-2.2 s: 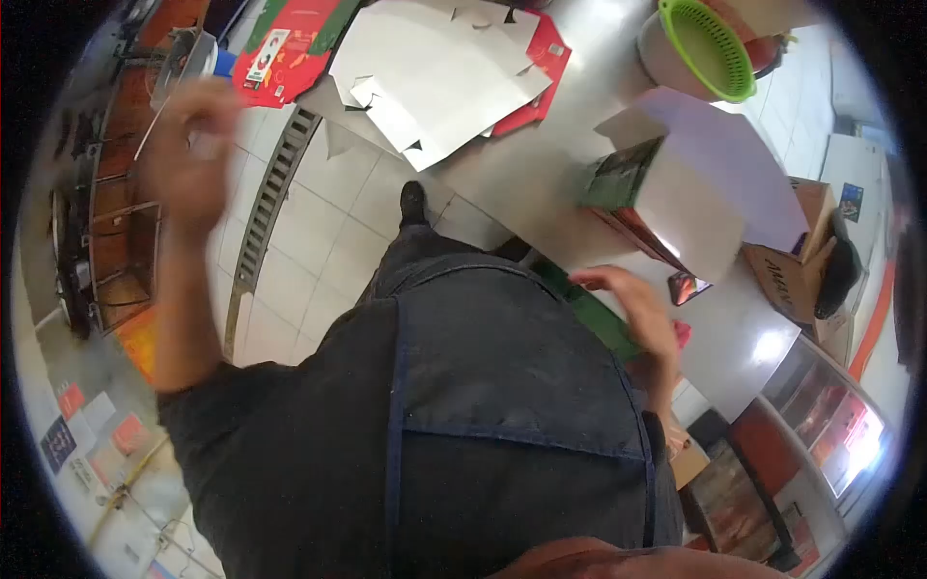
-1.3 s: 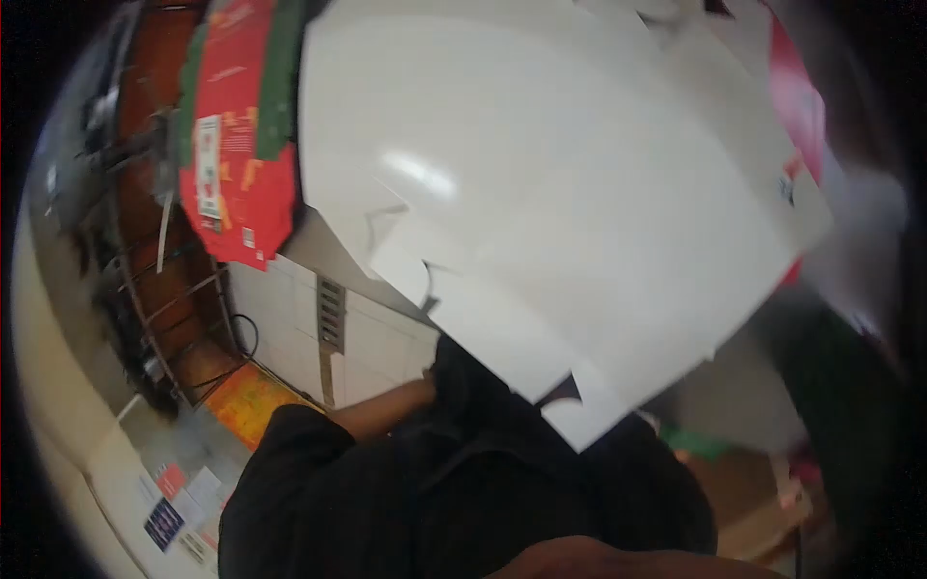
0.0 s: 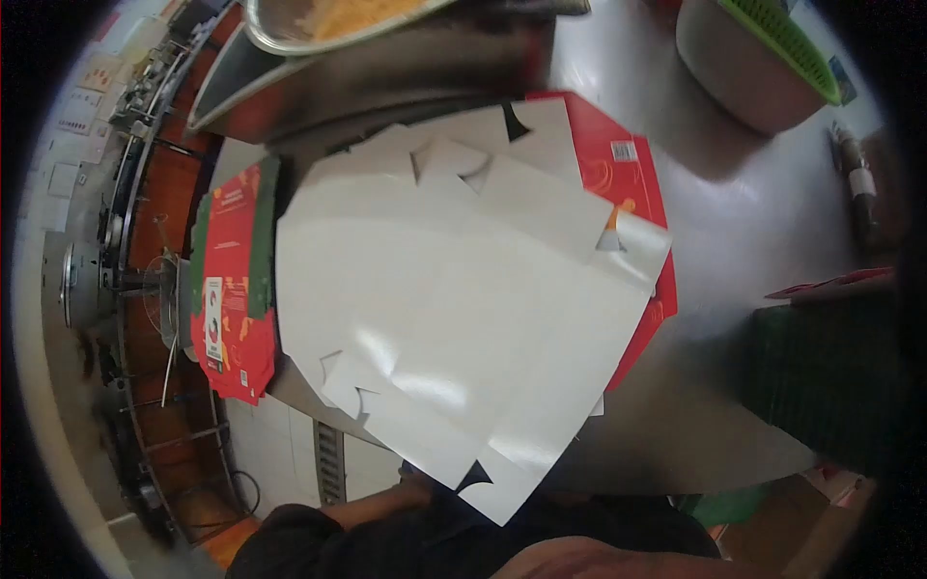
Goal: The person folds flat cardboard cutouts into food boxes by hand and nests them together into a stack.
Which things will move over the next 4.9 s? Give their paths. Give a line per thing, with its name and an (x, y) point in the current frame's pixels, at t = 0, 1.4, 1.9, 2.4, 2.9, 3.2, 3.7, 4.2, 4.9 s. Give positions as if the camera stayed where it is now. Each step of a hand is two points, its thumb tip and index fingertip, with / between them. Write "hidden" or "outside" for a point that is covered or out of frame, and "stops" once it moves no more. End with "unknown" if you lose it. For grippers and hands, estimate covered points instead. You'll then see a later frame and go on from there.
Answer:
red and green box cutout with white inside: (456, 311) (456, 311) (442, 265) (470, 276) (483, 277) (482, 271) (462, 251) (160, 146) hidden
left hand: (441, 478)/(428, 451) (441, 450)/(415, 411) (445, 472)/(419, 429) (437, 415)/(411, 374) (437, 406)/(410, 362) (434, 389)/(408, 352) (383, 537)/(377, 501) unknown
right hand: (530, 413)/(534, 404) (493, 573)/(487, 566) (469, 503)/(464, 461) (472, 509)/(440, 471) (480, 511)/(439, 471) (489, 480)/(415, 474) (538, 405)/(483, 379) unknown

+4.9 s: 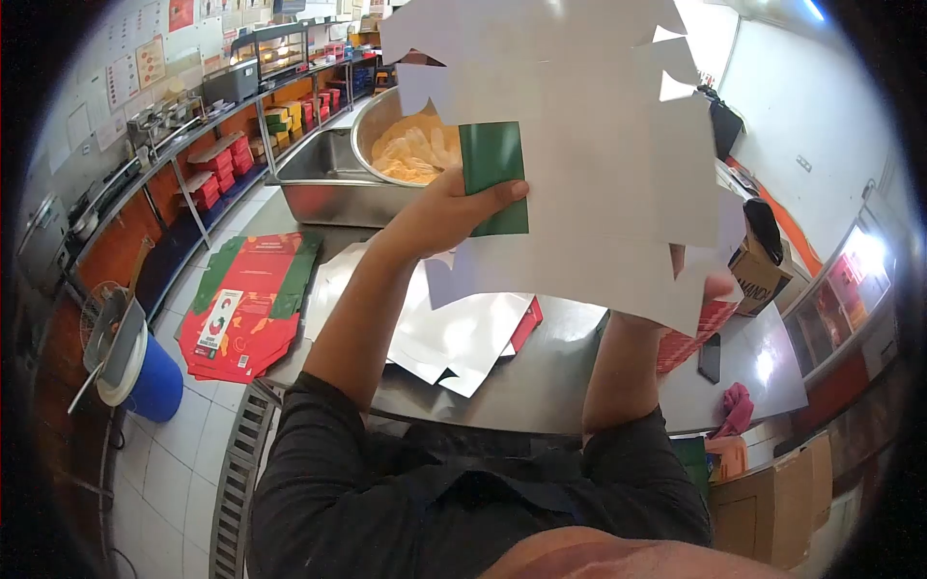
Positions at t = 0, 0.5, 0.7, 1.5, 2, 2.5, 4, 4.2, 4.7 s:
red and green box cutout with white inside: (565, 159) (530, 128) (614, 106) (466, 164) (457, 175) (472, 176) (533, 245) (527, 225) (556, 186)
left hand: (523, 184)/(525, 187) (506, 179)/(503, 158) (477, 149)/(419, 110) (501, 188)/(510, 167) (478, 173)/(492, 155) (506, 203)/(493, 159) (535, 309)/(558, 263) (519, 280)/(530, 234) (512, 251)/(511, 187)
right hand: (698, 291)/(657, 195) (611, 189)/(601, 162) (628, 183)/(629, 152) (607, 246)/(604, 171) (562, 272)/(552, 209) (540, 267)/(548, 206) (598, 224)/(591, 176) (556, 224)/(562, 183) (591, 202)/(596, 194)

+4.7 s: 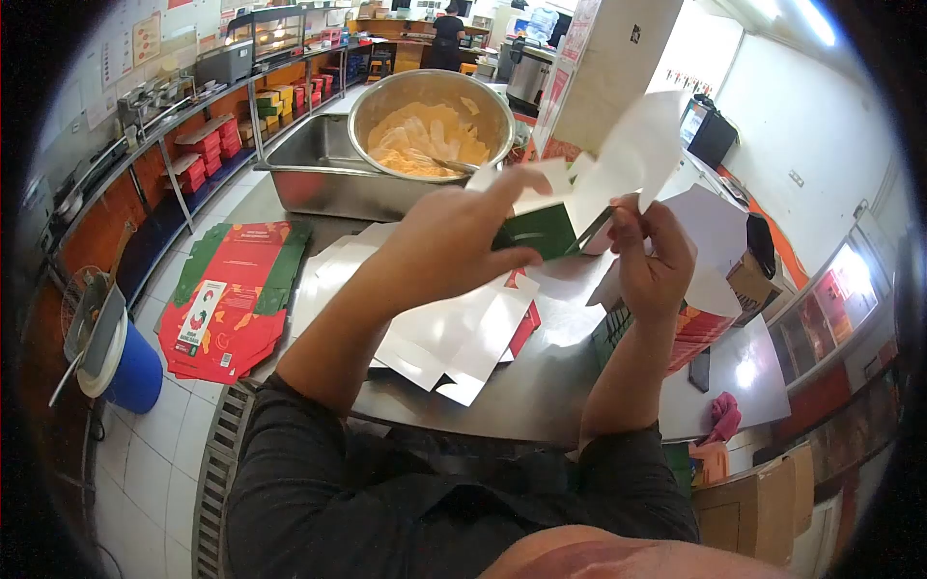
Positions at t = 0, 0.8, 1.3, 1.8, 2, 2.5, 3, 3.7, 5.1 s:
red and green box cutout with white inside: (587, 195) (612, 160) (611, 165) (603, 166) (603, 167) (600, 169) (570, 152) (515, 111) (577, 135)
left hand: (531, 259)/(535, 190) (528, 199)/(558, 198) (542, 215)/(569, 212) (546, 225)/(569, 222) (545, 225)/(569, 219) (545, 221)/(566, 212) (454, 135)/(358, 98) (538, 222)/(474, 103) (539, 211)/(550, 168)
right hand: (616, 213)/(620, 205) (622, 222)/(647, 204) (635, 206)/(661, 205) (631, 201)/(644, 195) (640, 203)/(647, 195) (597, 218)/(617, 191) (679, 223)/(667, 206) (689, 238)/(656, 184) (590, 235)/(611, 218)

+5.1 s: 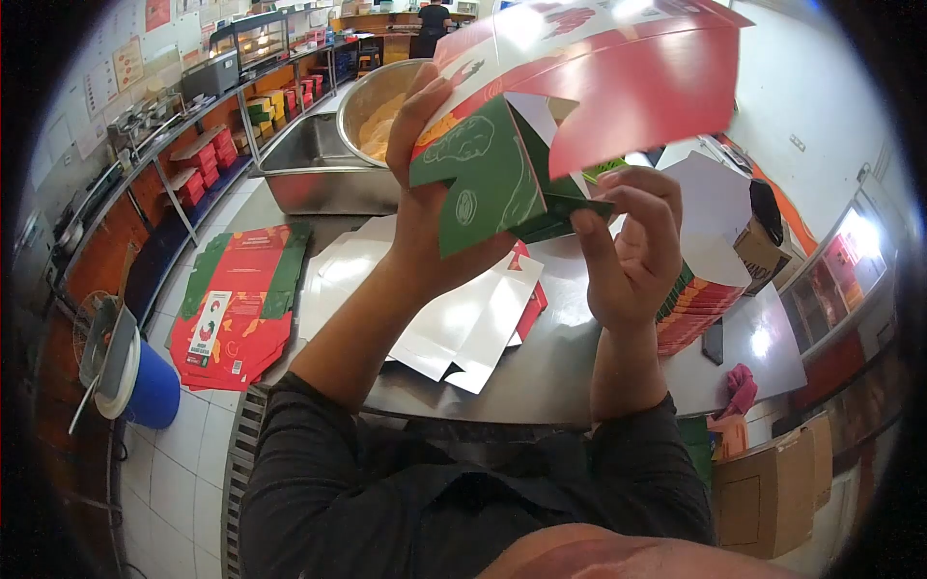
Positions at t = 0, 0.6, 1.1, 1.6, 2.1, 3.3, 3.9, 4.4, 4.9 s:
red and green box cutout with white inside: (558, 109) (613, 169) (609, 150) (615, 166) (605, 191) (623, 159) (635, 155) (629, 169) (620, 196)
left hand: (527, 190)/(532, 145) (551, 233)/(562, 205) (536, 219)/(554, 174) (539, 233)/(574, 205) (532, 258)/(576, 245) (556, 244)/(594, 244) (563, 241)/(584, 235) (553, 250)/(580, 247) (563, 276)/(594, 248)
right hand: (581, 211)/(601, 191) (567, 231)/(561, 205) (578, 231)/(554, 200) (709, 268)/(647, 155) (611, 213)/(614, 188) (614, 198)/(595, 175) (613, 206)/(589, 173) (610, 212)/(622, 208) (603, 228)/(597, 230)

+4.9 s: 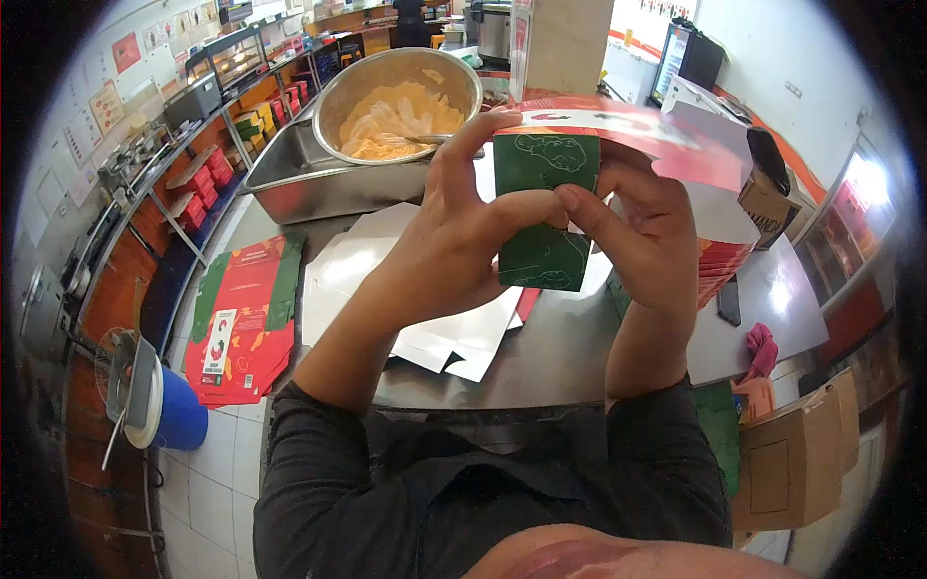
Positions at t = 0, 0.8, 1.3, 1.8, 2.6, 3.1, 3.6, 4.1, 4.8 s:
red and green box cutout with white inside: (587, 159) (661, 206) (764, 174) (745, 209) (665, 220) (678, 252) (653, 231) (659, 234) (661, 232)
stack of nested red and green boxes: (710, 258) (710, 258) (710, 258) (676, 311) (642, 379) (637, 379) (640, 371) (643, 362) (648, 352)
left hand: (541, 254)/(563, 220) (543, 242)/(575, 195) (666, 261)/(685, 202) (664, 270)/(655, 224) (646, 330)/(652, 298) (642, 324)/(653, 293) (639, 334)/(658, 310) (633, 322)/(649, 303) (643, 323)/(657, 264)
right hand: (569, 197)/(564, 200) (581, 220)/(611, 161) (765, 171)/(766, 156) (775, 186)/(780, 187) (653, 242)/(668, 226) (710, 220)/(718, 211) (654, 252)/(675, 233) (659, 264)/(674, 245) (709, 195)/(700, 195)

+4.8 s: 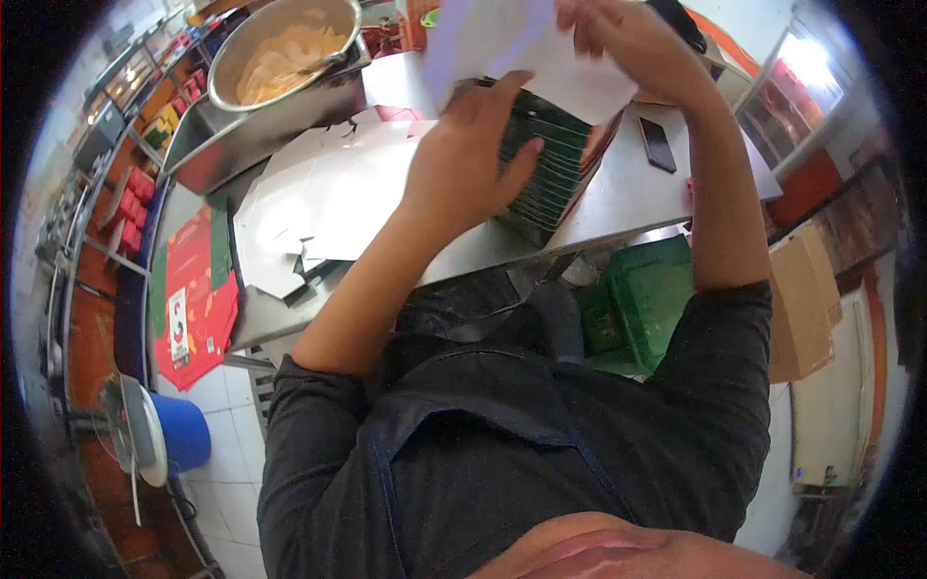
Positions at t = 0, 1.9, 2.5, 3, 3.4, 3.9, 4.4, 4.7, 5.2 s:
red and green box cutout with white inside: (529, 58) (527, 66) (563, 68) (562, 59) (563, 59) (554, 72) (530, 105) stops
stack of nested red and green boxes: (547, 166) (537, 161) (552, 148) stops
red and green box cutout with white inside: (348, 188) (348, 188) (348, 188) (348, 188) (348, 188) (348, 188) (337, 196) (320, 203) (298, 220)
left hand: (533, 139)/(524, 78) (474, 102)/(442, 54) (506, 60)/(501, 42) (508, 56)/(501, 37) (502, 53)/(499, 36) (506, 504)/(550, 517) (486, 487)/(500, 510) (324, 241)/(316, 257) (305, 241)/(295, 237)
right hand: (575, 20)/(571, 26) (594, 42)/(594, 46) (648, 73)/(619, 54) (645, 46)/(622, 51) (640, 56)/(627, 54) (460, 229)/(451, 206) (384, 224)/(383, 216) (390, 183)/(387, 187) (350, 280)/(336, 273)

